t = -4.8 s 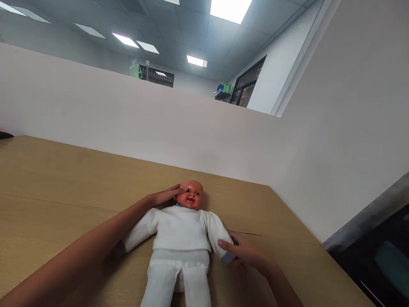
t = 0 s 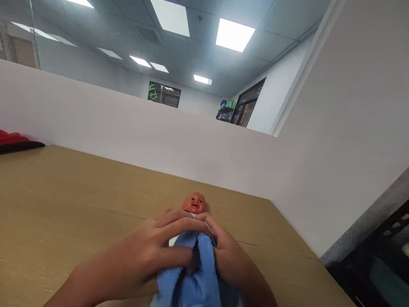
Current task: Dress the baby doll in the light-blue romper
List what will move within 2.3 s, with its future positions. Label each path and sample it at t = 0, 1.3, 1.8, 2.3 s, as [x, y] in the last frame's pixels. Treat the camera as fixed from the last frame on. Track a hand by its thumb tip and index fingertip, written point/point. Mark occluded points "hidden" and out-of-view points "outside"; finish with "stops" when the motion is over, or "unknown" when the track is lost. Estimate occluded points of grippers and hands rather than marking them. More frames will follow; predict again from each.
light-blue romper: [190, 277] [177, 273] [165, 256] [174, 265]
left hand: [180, 270]/[197, 276] [191, 267]/[200, 234] [173, 210]/[170, 204] [155, 185]/[158, 183]
right hand: [191, 238]/[188, 222] [200, 233]/[205, 212] [202, 223]/[195, 230] [196, 242]/[196, 242]

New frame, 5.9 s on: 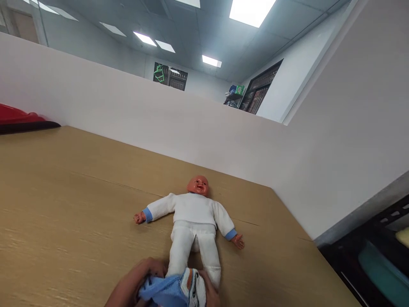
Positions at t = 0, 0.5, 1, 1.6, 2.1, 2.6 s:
light-blue romper: hidden [184, 253] [185, 254] [191, 243] [190, 240] [194, 246]

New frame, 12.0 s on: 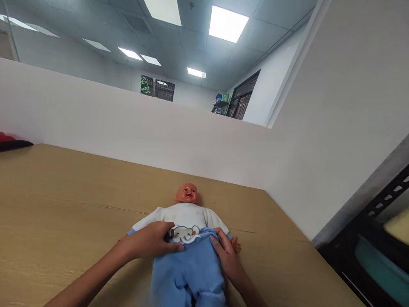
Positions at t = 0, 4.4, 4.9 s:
baby doll in white top: [184, 223] [172, 224] [169, 225]
light-blue romper: [189, 269] [178, 249] [172, 252]
left hand: [183, 248]/[173, 240] [149, 241]/[156, 241] [145, 247]/[143, 252]

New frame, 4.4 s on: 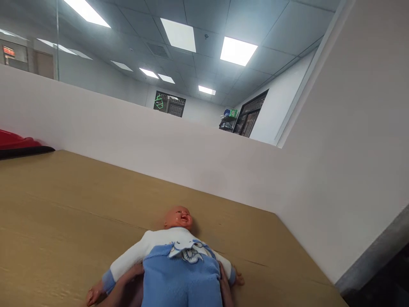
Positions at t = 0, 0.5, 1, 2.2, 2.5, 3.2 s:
baby doll in white top: [177, 249] [174, 249] [183, 256] [182, 252] [182, 252] [183, 247]
light-blue romper: [181, 280] [174, 282] [172, 283] [174, 281] [172, 281] [173, 276]
left hand: [151, 266]/[158, 267] [146, 272]/[144, 278] [155, 247]/[158, 241] [161, 253]/[168, 247] [161, 250]/[165, 244] [160, 260]/[166, 252]

